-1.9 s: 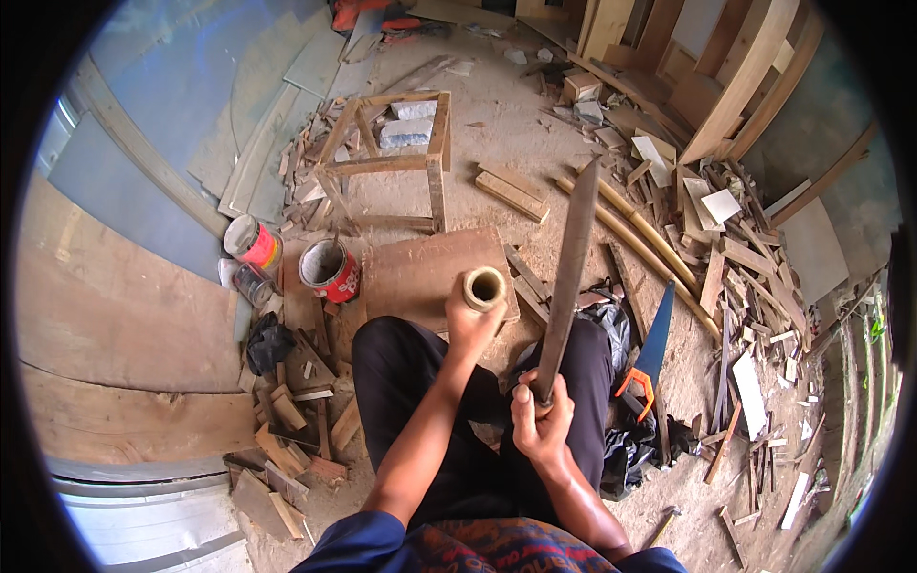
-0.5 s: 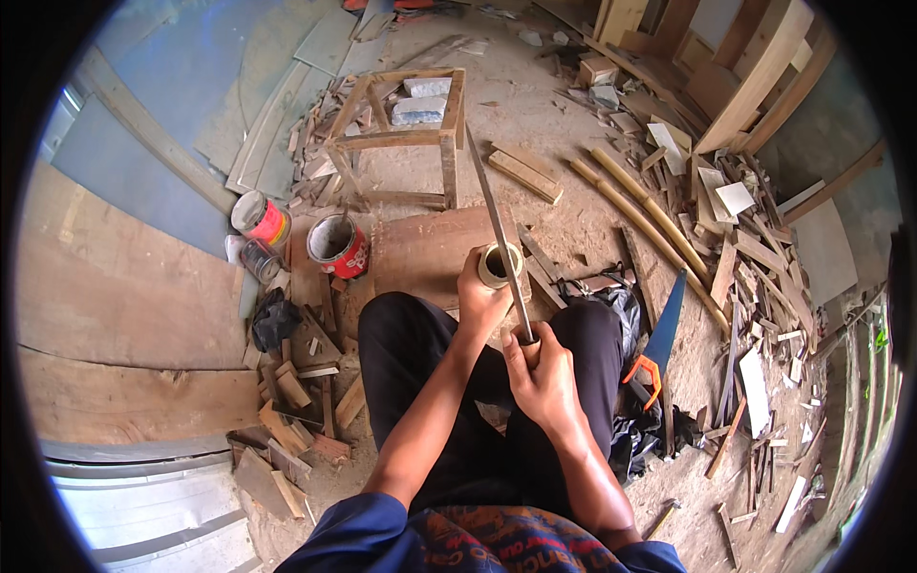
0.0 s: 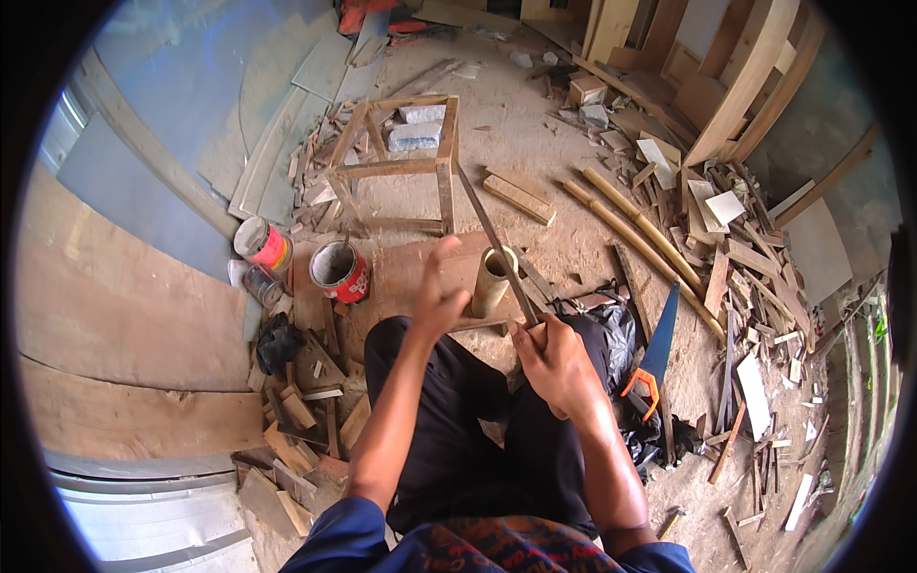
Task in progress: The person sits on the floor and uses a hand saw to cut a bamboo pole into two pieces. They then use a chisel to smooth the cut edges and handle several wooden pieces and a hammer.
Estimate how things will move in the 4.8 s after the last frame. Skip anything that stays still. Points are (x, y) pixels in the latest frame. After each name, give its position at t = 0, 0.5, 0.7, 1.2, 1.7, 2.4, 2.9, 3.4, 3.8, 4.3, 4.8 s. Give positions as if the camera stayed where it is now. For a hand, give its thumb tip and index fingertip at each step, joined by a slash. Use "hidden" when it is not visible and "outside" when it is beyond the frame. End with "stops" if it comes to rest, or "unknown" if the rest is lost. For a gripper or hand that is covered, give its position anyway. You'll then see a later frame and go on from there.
machete with wooden handle: (500, 255) (505, 270) (503, 260) (508, 258) (495, 258) (507, 271) (500, 271) (504, 265) (516, 243) (511, 228) (518, 187)
short bamboo piece: (491, 282) (491, 282) (491, 282) (491, 282) (491, 282) (491, 282) (491, 282) (491, 282) (493, 285) (488, 265) (493, 227)
left hand: (470, 278)/(454, 237) (547, 140)/(541, 74) (505, 133)/(520, 99) (507, 106)/(520, 71) (505, 118)/(514, 71) (514, 147)/(513, 106) (512, 149)/(512, 100) (505, 160)/(496, 119) (463, 180)/(455, 197) (441, 183)/(436, 203) (427, 147)/(424, 171)
right hand: (517, 329)/(536, 349) (514, 326)/(536, 346) (515, 320)/(534, 340) (528, 322)/(547, 342) (524, 326)/(543, 342) (526, 323)/(552, 338) (524, 313)/(550, 326) (527, 306)/(553, 316) (562, 271)/(583, 267) (569, 223)/(574, 228) (587, 202)/(590, 206)

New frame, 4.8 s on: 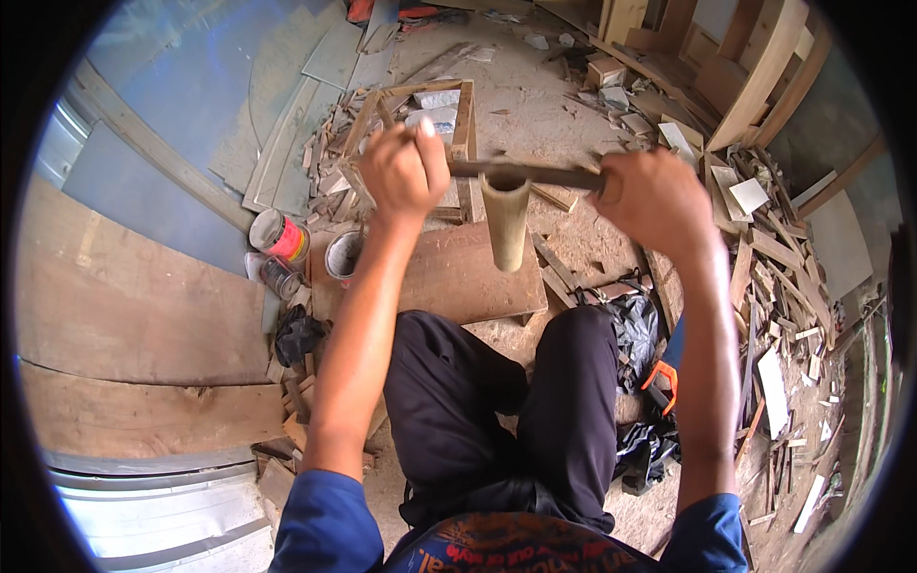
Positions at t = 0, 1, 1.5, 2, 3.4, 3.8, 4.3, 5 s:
machete with wooden handle: (533, 173) (529, 238) (519, 256) (530, 269) (574, 244) (654, 277) (645, 280) (644, 266)
short bamboo piece: (506, 219) (503, 243) (492, 242) (495, 296) stops
split bamboo half: hidden hidden hidden (521, 355) (521, 355) (553, 382) (550, 365) (483, 238)
left hand: (433, 134)/(432, 159) (459, 181)/(454, 197) (451, 213)/(449, 226) (468, 229)/(461, 230) (516, 336)/(511, 322) (545, 360)/(543, 348) (564, 391)/(580, 368) (510, 231)/(477, 230)
right hand: (608, 189)/(611, 193) (571, 247)/(574, 249) (558, 268)/(561, 268) (563, 275)/(568, 275) (606, 289)/(622, 282) (660, 291)/(679, 280) (680, 325)/(691, 323) (682, 313)/(687, 313)

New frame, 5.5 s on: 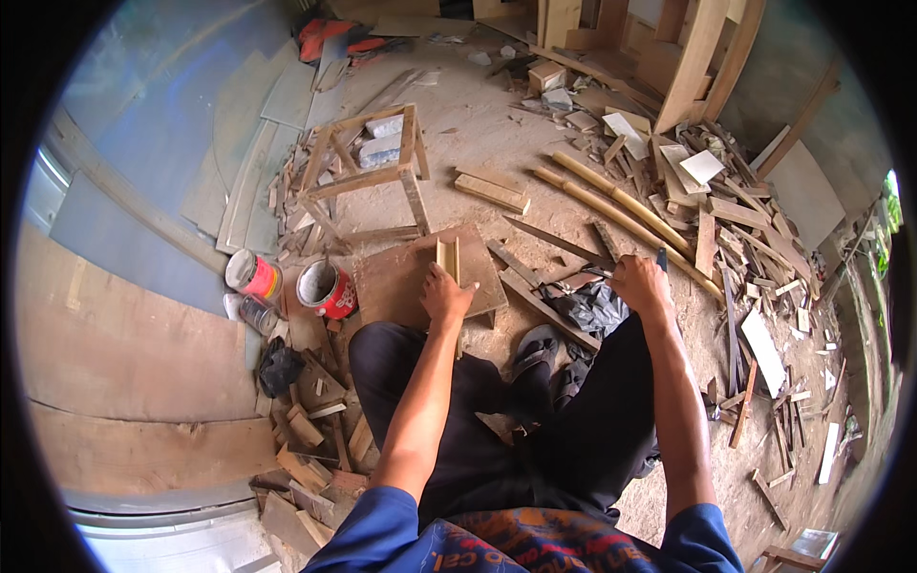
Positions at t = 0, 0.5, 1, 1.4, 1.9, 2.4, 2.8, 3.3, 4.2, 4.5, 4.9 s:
machete with wooden handle: (565, 246) (546, 237) (550, 234) (540, 245) (534, 234) (650, 266) (672, 427) (651, 468) (633, 489) stops
short bamboo piece: (449, 268) (428, 256) (302, 271) (321, 326) hidden hidden hidden hidden hidden hidden hidden
split bamboo half: (443, 264) (413, 238) (292, 266) (325, 332) hidden hidden hidden hidden hidden hidden hidden
left hand: (474, 284)/(432, 264) (442, 242)/(414, 228) (322, 256)/(298, 250) (339, 336)/(319, 329) (321, 291)/(306, 288) (432, 260)/(428, 248) (622, 314)/(622, 315) (694, 332)/(700, 328) (694, 340)/(692, 327) (695, 335)/(694, 321) (690, 327)/(682, 318)
right hand: (612, 280)/(623, 271) (588, 273)/(604, 261) (590, 270)/(602, 249) (581, 274)/(591, 256) (575, 267)/(588, 259) (639, 318)/(644, 335) (639, 440)/(640, 453) (631, 467)/(636, 478) (701, 457)/(717, 462) (723, 448)/(740, 444) (715, 436)/(718, 443)

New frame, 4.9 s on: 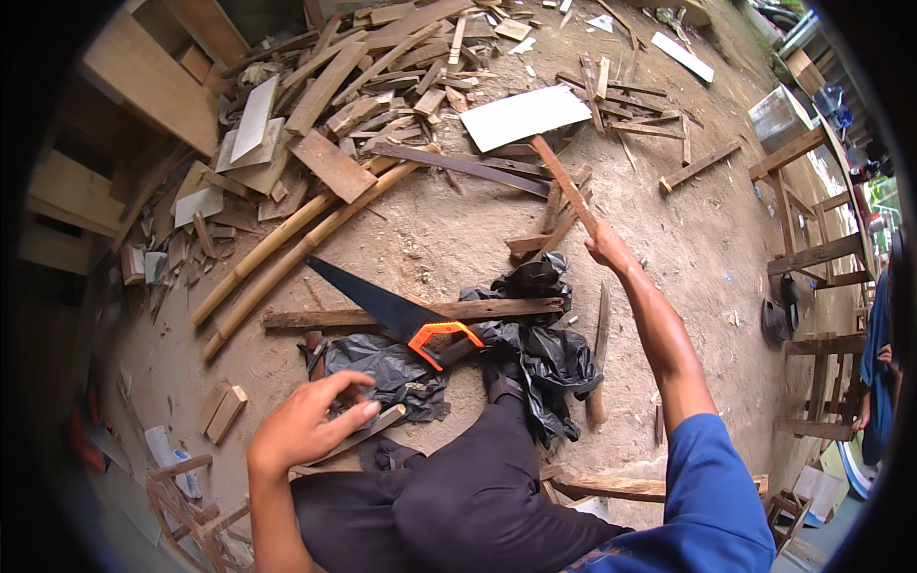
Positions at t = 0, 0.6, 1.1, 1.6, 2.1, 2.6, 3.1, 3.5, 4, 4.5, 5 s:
reddish wooden slat with crosspiece: (566, 186) (508, 156) (361, 194) stops
white rectangular board: (524, 117) (524, 117) (524, 117) (514, 106) (376, 99) stops
angled joined wooden sticks: (590, 97) (590, 97) (590, 97) (590, 97) (590, 97) (588, 100) (494, 68) (360, 121) stops
brown wooden stick: hidden hidden hidden hidden (559, 96) (559, 96) (559, 96) (559, 96) (562, 101) (503, 118) (377, 93)
left hand: (377, 410)/(368, 386) (387, 401)/(381, 374) (295, 392)/(293, 387) (291, 399)/(291, 397) (292, 394)/(295, 389) (248, 452)/(247, 456) (267, 428)/(262, 438) (266, 439)/(262, 449) (265, 522)/(262, 533) (266, 476)/(265, 487) (270, 519)/(273, 525)
right hand: (587, 238)/(598, 234) (510, 236)/(517, 251) (533, 156)/(542, 161) (521, 127)/(528, 129) (478, 134)/(501, 127) (584, 134)/(605, 136) (498, 104)/(489, 118) (521, 126)/(527, 123) (558, 109)/(557, 98) (497, 124)/(490, 116) (567, 99)/(567, 84)

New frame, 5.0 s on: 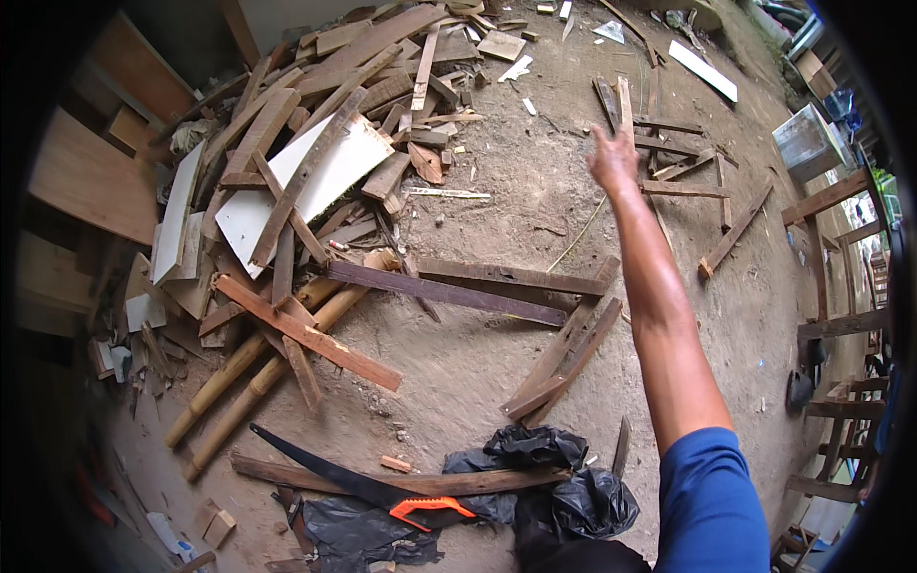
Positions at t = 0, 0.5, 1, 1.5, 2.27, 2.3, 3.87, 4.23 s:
short pale wooden stick: (625, 109) (619, 121) (544, 158) hidden hidden hidden hidden hidden
bundle of brown wooden battens: (569, 351) (569, 351) (569, 351) (569, 351) (566, 369) (561, 372) hidden hidden
left hand: outside outside (322, 455)/(321, 434) (473, 451)/(471, 433) (444, 470)/(445, 456) (446, 471)/(447, 457) (487, 427)/(479, 406) (429, 459)/(430, 444)
right hand: (589, 150)/(589, 128) (600, 159)/(614, 154) (537, 191)/(529, 209) (592, 357)/(556, 326) (591, 385)/(582, 338) (587, 388)/(579, 340) (649, 274)/(674, 250) (684, 281)/(697, 259)

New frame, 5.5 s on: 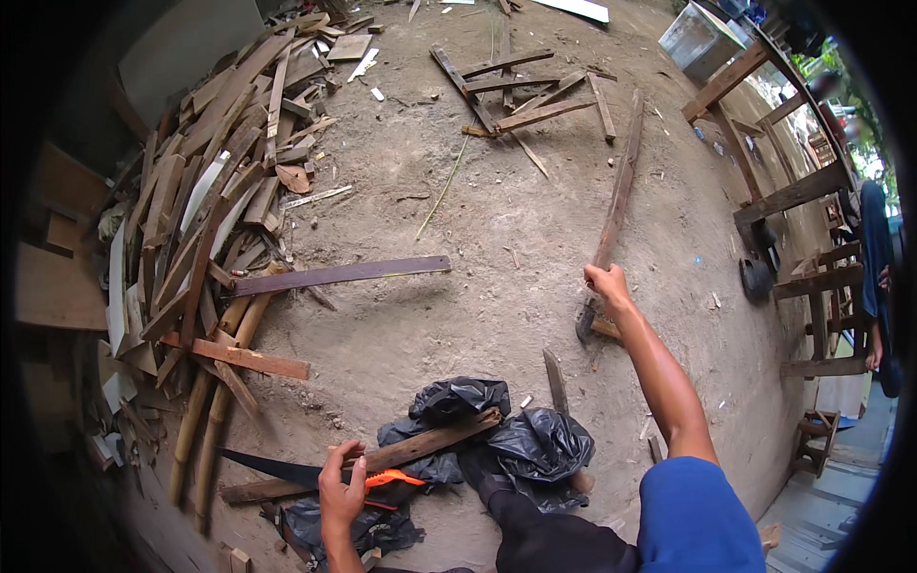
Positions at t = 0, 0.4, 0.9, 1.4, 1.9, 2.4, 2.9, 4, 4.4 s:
long wooden beam with nails: (622, 186) (628, 172) (516, 200) (464, 239) (494, 319) (521, 265) (507, 326) (432, 355) (408, 354)
broken wooden frame with rungs: (504, 87) (504, 87) (454, 83) (364, 122) (347, 192) (346, 184) (343, 199) (308, 213) (298, 217)
left hand: (361, 460)/(357, 444) (375, 465)/(371, 448) (365, 473)/(359, 456) (362, 472)/(355, 456) (378, 474)/(371, 458) (405, 450)/(399, 431) (408, 461)/(402, 446) (403, 433)/(402, 420) (402, 369)/(417, 357)
right hand: (587, 266)/(594, 270) (595, 252)/(601, 258) (531, 291)/(549, 269) (549, 361)/(556, 333) (619, 417)/(620, 386) (681, 330)/(680, 317) (694, 404)/(696, 379) (621, 438)/(620, 407) (598, 446)/(606, 420)

